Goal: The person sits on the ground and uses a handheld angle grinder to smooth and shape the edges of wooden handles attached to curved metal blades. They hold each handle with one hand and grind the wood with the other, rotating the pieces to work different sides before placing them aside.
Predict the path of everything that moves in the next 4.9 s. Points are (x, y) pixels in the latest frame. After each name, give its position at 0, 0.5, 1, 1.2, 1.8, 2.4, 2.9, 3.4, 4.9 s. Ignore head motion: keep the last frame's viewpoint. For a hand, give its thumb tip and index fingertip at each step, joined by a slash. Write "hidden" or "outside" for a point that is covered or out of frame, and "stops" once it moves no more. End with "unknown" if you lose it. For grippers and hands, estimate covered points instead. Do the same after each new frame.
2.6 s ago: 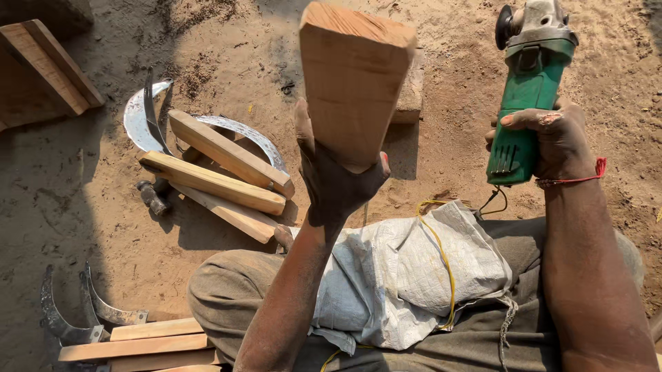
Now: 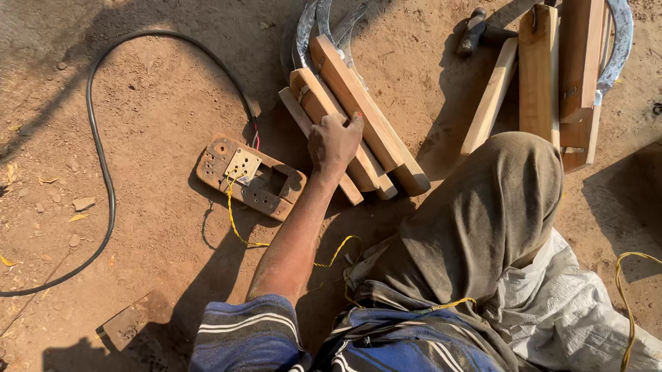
curved grey blade on a light wooden handle: (357, 101) (349, 98) (566, 36) outside (564, 224) (533, 217) (557, 219) (583, 233) (596, 235)
left hand: (360, 117)/(349, 134) (363, 112)/(355, 120) (439, 66)/(474, 64) (550, 147)/(613, 150) (499, 245)/(508, 199) (518, 206)/(485, 202) (549, 225)/(546, 195) (575, 253)/(571, 209) outside/(652, 318)

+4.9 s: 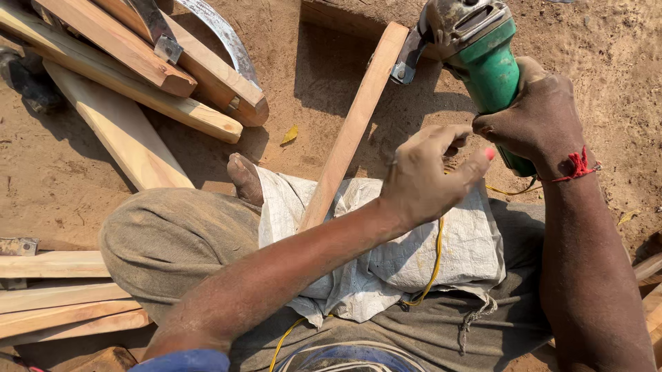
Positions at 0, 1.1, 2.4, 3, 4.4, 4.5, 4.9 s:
green angle grinder: (486, 70) (503, 83) (505, 81) (509, 73) (520, 65) (523, 63) (507, 68)
left hand: (482, 153)/(459, 148) (550, 85)/(543, 87) (547, 86)/(536, 87) (545, 85)/(533, 87) (546, 97)/(535, 115) (544, 98)/(532, 107) (535, 95)/(510, 102)
right hand: (485, 116)/(510, 69) (514, 167)/(535, 81) (513, 166)/(538, 87) (500, 149)/(539, 65) (494, 145)/(542, 75) (497, 148)/(544, 77) (484, 145)/(529, 70)

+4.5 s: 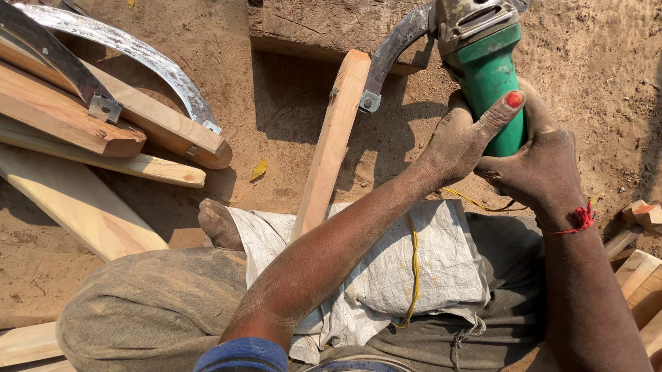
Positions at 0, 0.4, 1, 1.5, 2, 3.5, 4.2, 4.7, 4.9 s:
green angle grinder: (486, 68) (471, 75) (480, 57) (452, 57) (410, 68) (410, 93) (451, 93) (450, 101) (446, 107)
left hand: (510, 107)/(498, 108) (501, 102)/(476, 103) (486, 83)/(469, 103) (446, 84)/(431, 118) (423, 88)/(419, 114) (443, 110)/(435, 133) (493, 126)/(484, 123) (491, 136)/(480, 123) (491, 137)/(479, 124)
right hand: (469, 155)/(507, 81) (457, 154)/(492, 77) (460, 135)/(512, 34) (438, 131)/(480, 47) (419, 144)/(441, 57) (431, 155)/(435, 90) (455, 166)/(468, 93) (458, 171)/(466, 97) (458, 174)/(465, 103)

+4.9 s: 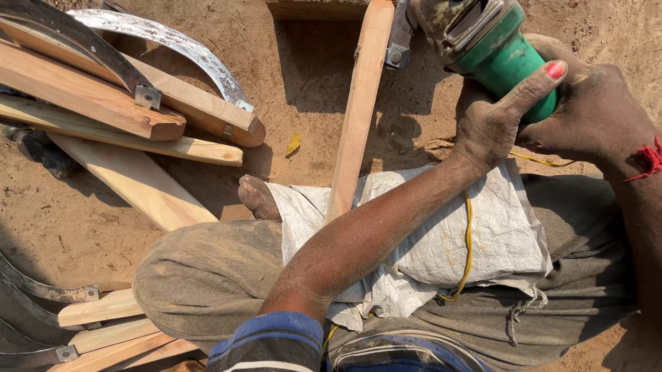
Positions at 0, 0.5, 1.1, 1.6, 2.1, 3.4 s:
green angle grinder: (496, 54) (500, 51) (525, 48) (490, 39) (467, 46) (474, 47)
left hand: (555, 82)/(540, 69) (559, 78)/(543, 69) (553, 65)/(546, 52) (531, 59)/(525, 63) (506, 61)/(500, 64) (508, 62)/(500, 65)
right hand: (514, 132)/(521, 45) (515, 124)/(525, 40) (522, 116)/(537, 66) (576, 84)/outside (631, 47)/outside (581, 84)/(612, 25)

